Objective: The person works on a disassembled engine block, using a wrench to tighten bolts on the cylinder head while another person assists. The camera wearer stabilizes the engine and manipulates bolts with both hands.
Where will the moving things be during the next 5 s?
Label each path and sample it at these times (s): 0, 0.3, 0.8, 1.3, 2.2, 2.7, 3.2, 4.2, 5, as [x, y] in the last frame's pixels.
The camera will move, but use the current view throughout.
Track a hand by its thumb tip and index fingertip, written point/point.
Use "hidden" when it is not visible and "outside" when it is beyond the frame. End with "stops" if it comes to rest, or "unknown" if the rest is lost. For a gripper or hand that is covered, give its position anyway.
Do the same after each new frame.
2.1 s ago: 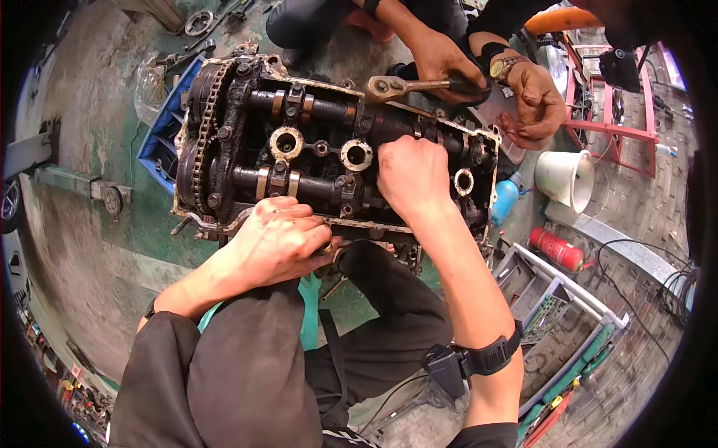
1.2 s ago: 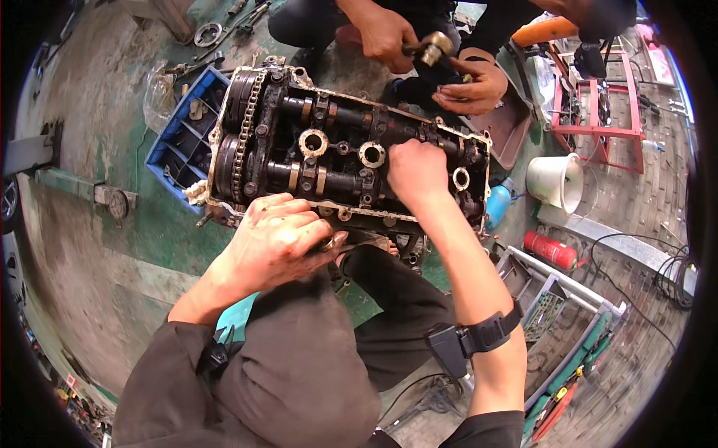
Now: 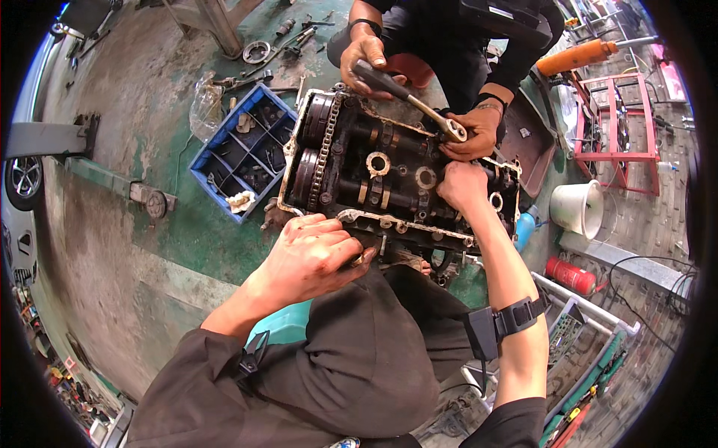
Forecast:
small metal combination wrench: [361, 259] [357, 260] [352, 260] [352, 260] [354, 266] [355, 234] [117, 278] [351, 247] [419, 188]
left hand: [365, 255]/[349, 257] [362, 255]/[341, 259] [357, 255]/[337, 257] [355, 255]/[340, 257] [361, 260]/[351, 261] [336, 187]/[343, 197] [83, 243]/[108, 225] [414, 224]/[407, 214] [414, 214]/[426, 180]
right hand: [447, 181]/[450, 180] [446, 190]/[450, 185] [449, 187]/[450, 184] [445, 184]/[449, 179] [445, 183]/[461, 184] [494, 244]/[489, 238] [514, 306]/[508, 296] [514, 278]/[510, 270] [544, 275]/[534, 274]

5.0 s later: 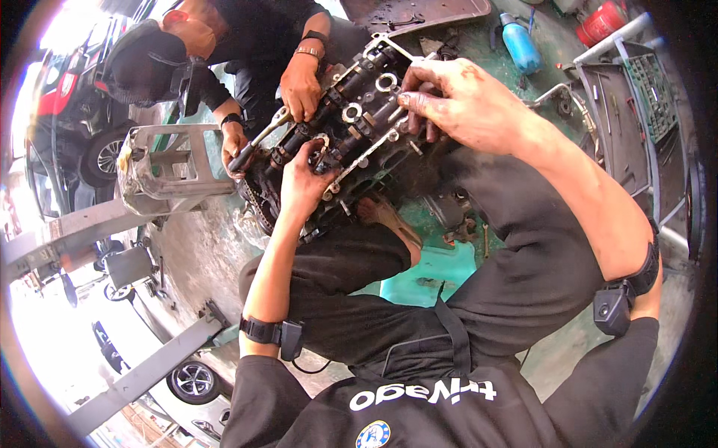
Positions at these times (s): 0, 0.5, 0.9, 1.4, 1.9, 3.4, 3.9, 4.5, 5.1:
small metal combination wrench: [321, 156] [315, 159] [323, 159] [317, 157] [302, 152] [320, 158] [316, 153] [318, 156] [294, 156]
left hand: [337, 171]/[322, 145] [325, 172]/[309, 148] [333, 174]/[315, 147] [333, 168]/[316, 140] [313, 160]/[306, 153] [331, 167]/[319, 144] [331, 168]/[312, 142] [337, 172]/[305, 139] [310, 161]/[297, 143]
right hand: [400, 98]/[410, 103] [408, 94]/[416, 98] [399, 113]/[410, 114] [401, 117]/[413, 114] [414, 100]/[420, 102] [421, 100]/[430, 102] [426, 97]/[434, 101] [396, 145]/[397, 134] [335, 152]/[332, 148]

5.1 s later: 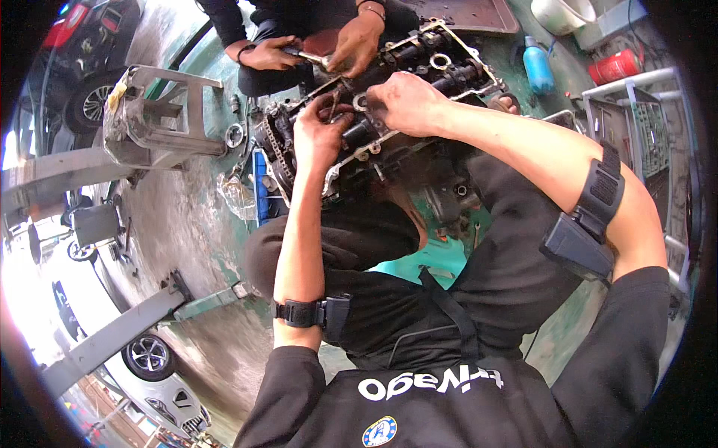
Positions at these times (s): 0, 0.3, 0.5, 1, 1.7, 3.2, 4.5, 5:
small metal combination wrench: [333, 109] [343, 102] [352, 103] [352, 103] [350, 103] [344, 103] stops
left hand: [352, 116]/[338, 97] [367, 111]/[349, 88] [372, 112]/[356, 92] [375, 114]/[358, 94] [371, 117]/[361, 99] [357, 115]/[356, 101] stops

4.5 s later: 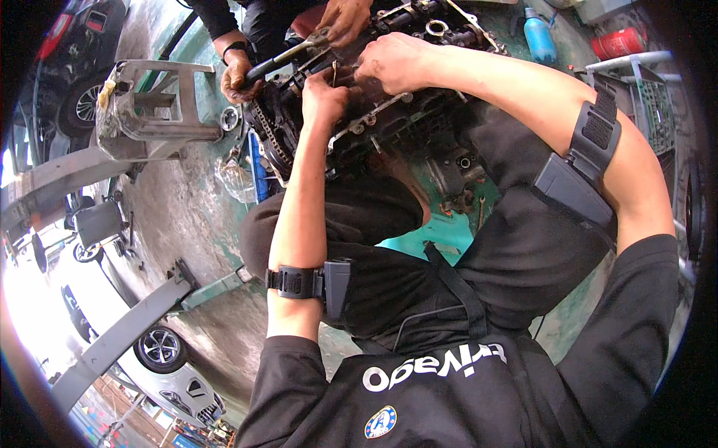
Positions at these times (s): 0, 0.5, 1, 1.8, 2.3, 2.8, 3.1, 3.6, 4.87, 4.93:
right hand: [382, 77]/[370, 79] [374, 85]/[370, 84] [378, 83]/[371, 82] [379, 84]/[369, 81] [376, 86]/[369, 81] [376, 87]/[367, 83] [381, 93]/[377, 88] [372, 84]/[368, 81] [373, 91]/[374, 88] [372, 91]/[375, 88]

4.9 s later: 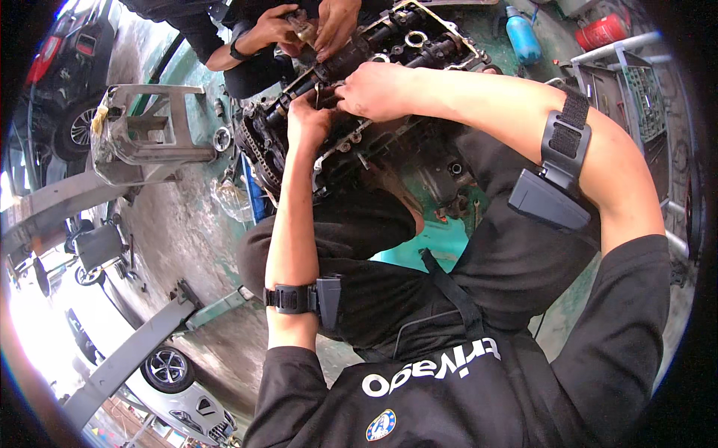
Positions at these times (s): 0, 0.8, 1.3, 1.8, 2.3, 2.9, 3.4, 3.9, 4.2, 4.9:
small metal combination wrench: [317, 96] [320, 95] [323, 81] [323, 83] [320, 85] hidden hidden hidden hidden hidden
left hand: [339, 109]/[333, 93] [338, 107]/[335, 92] [328, 98]/[327, 80] [329, 93]/[327, 75] [328, 96]/[322, 81] [321, 89]/[312, 68] [335, 86]/[311, 95] [325, 90]/[324, 77] [300, 99]/[303, 89] [338, 84]/[320, 81]
right hand: [356, 108]/[359, 105] [359, 110]/[358, 103] [359, 113]/[357, 105] [356, 105]/[352, 103] [356, 110]/[354, 107] [354, 115]/[356, 112] [452, 77]/[453, 71] [465, 74]/[463, 60] [461, 74]/[458, 56] [472, 80]/[464, 48]

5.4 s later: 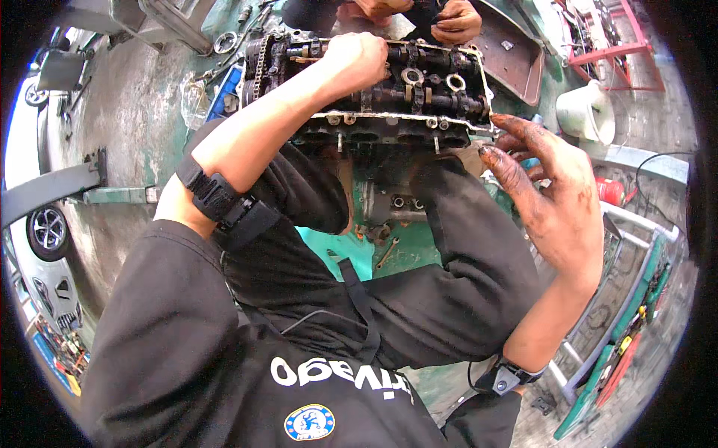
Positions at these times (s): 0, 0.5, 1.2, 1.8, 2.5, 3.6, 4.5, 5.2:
left hand: [383, 71]/[366, 60] [371, 72]/[364, 60] [367, 71]/[359, 59] [371, 71]/[364, 63] [370, 68]/[361, 58] [367, 73]/[362, 62] stops
right hand: [496, 161]/[502, 122] [493, 166]/[497, 130] [492, 170]/[503, 139] [489, 173]/[497, 140] [491, 165]/[496, 135] [490, 167]/[493, 129] [502, 160]/[502, 145] [492, 164]/[495, 140]

